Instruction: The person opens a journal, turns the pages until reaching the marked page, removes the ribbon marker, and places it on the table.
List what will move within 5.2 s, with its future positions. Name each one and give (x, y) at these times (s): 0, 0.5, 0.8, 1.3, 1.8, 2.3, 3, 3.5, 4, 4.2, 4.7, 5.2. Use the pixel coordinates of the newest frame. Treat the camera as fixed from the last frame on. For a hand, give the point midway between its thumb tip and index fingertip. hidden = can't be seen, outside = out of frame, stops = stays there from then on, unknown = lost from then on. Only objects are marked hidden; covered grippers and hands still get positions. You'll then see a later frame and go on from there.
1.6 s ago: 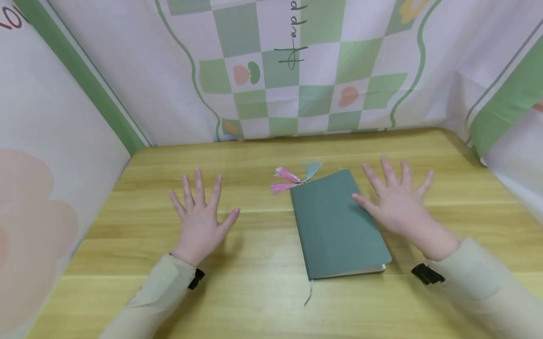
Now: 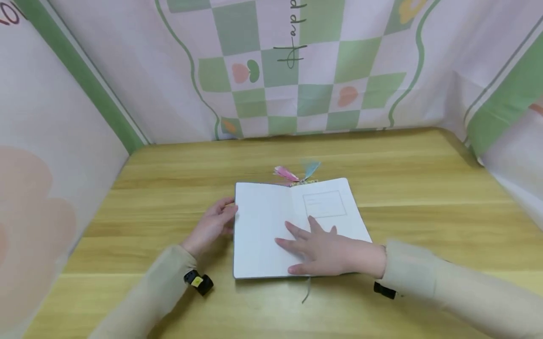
left hand: (248, 203) (253, 217) stops
right hand: (293, 253) (317, 240) (335, 208) (338, 198) (342, 199) (351, 191) (350, 185) (340, 194) stops

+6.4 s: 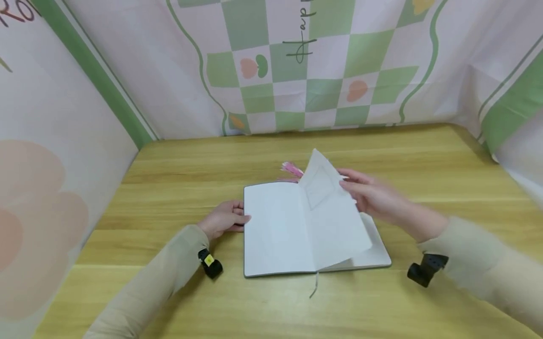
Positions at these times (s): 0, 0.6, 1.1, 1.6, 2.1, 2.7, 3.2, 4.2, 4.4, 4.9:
right hand: (346, 179) (302, 234) (317, 234) (335, 203) (345, 194) (350, 208) (344, 210) (303, 229) (301, 243) (324, 219)

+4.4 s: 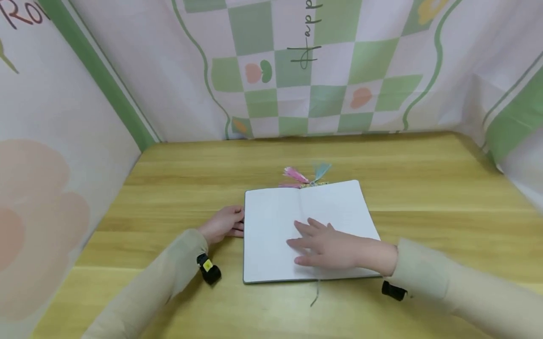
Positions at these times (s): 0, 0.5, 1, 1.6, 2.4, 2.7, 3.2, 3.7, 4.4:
right hand: (303, 250) (326, 226) (345, 198) (347, 200) (349, 202) (347, 209) (344, 212) (329, 201) (300, 250)

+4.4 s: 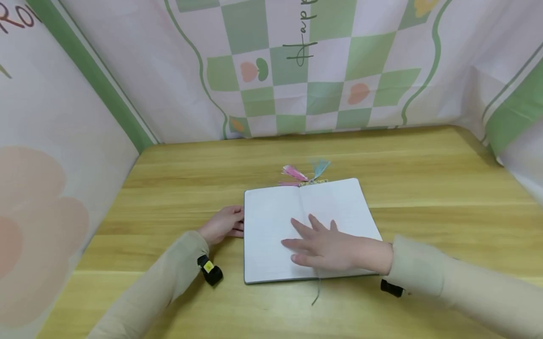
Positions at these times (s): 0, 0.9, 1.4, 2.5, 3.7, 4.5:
yellow bookmark with blue tassel: (318, 175) (318, 175) (318, 175) (318, 175) (318, 175) (332, 225)
right hand: (300, 249) (342, 203) (347, 197) (339, 211) (299, 258) (332, 199)

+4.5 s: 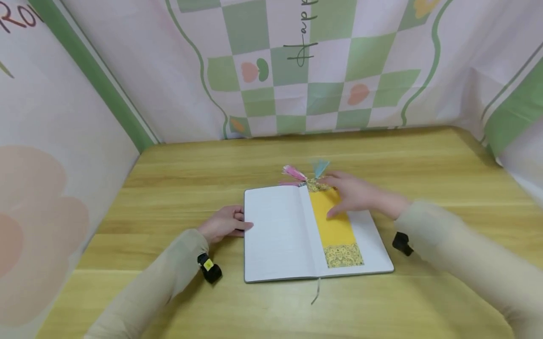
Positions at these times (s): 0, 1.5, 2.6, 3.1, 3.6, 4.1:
yellow bookmark with blue tassel: (333, 224) (334, 230) (396, 197) (384, 201) (385, 202) (387, 190)
right hand: (332, 199) (337, 194) (406, 165) (394, 171) (392, 170) (356, 193)

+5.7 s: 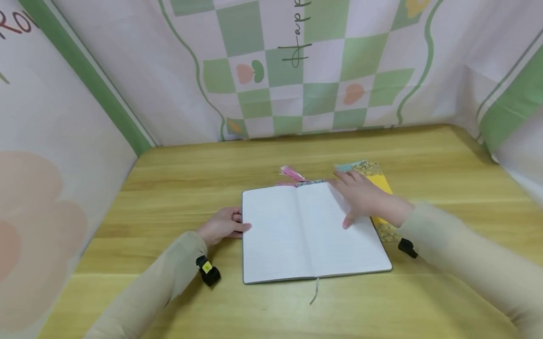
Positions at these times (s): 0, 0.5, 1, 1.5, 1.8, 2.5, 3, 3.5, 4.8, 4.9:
right hand: (345, 203) (347, 206) (350, 221) (345, 192) (335, 187) (302, 246) (315, 242) (338, 209) (343, 206) (343, 211)

